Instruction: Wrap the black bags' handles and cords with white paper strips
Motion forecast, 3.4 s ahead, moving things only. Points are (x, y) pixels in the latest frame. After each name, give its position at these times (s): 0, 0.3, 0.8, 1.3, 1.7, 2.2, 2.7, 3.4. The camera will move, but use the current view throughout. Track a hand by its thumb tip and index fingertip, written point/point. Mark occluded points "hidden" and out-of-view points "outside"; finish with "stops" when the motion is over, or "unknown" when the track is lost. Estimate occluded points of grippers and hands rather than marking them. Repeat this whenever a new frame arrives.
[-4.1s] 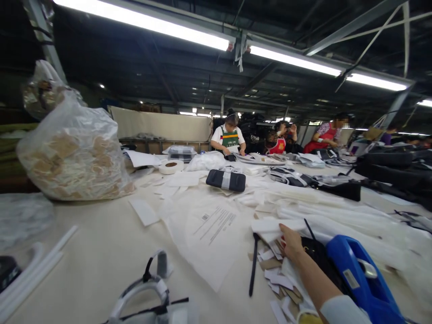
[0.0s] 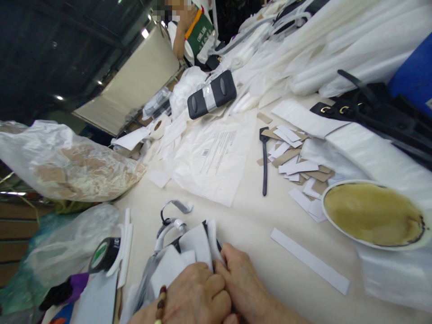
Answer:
black handbag with wrapped handles: (179, 279) (190, 314) outside outside outside stops
wide white paper strip: (172, 270) outside outside (211, 309) (199, 287) (165, 288) outside outside
white paper padding strip: (213, 243) (213, 245) (218, 245) (232, 301) outside outside hidden hidden
left hand: (237, 315)/(219, 320) (230, 294)/(220, 321) (230, 269)/(217, 302) unknown
right hand: (220, 262)/(217, 270) (218, 270)/(228, 290) (230, 313)/outside (235, 317)/(227, 297) (233, 320)/(220, 322) outside/(224, 288) outside outside

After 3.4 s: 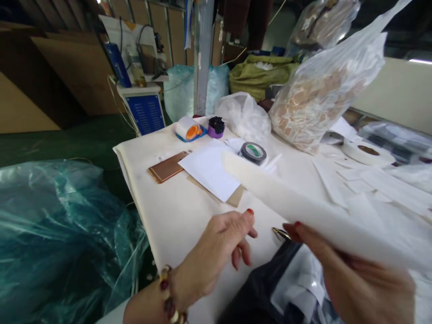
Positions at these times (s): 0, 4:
black handbag with wrapped handles: (290, 293) (301, 288)
wide white paper strip: (314, 214) (269, 265)
left hand: (250, 209)/(254, 233) (253, 301)/(263, 290)
right hand: (300, 229)/(299, 225) (301, 270)/(306, 285)

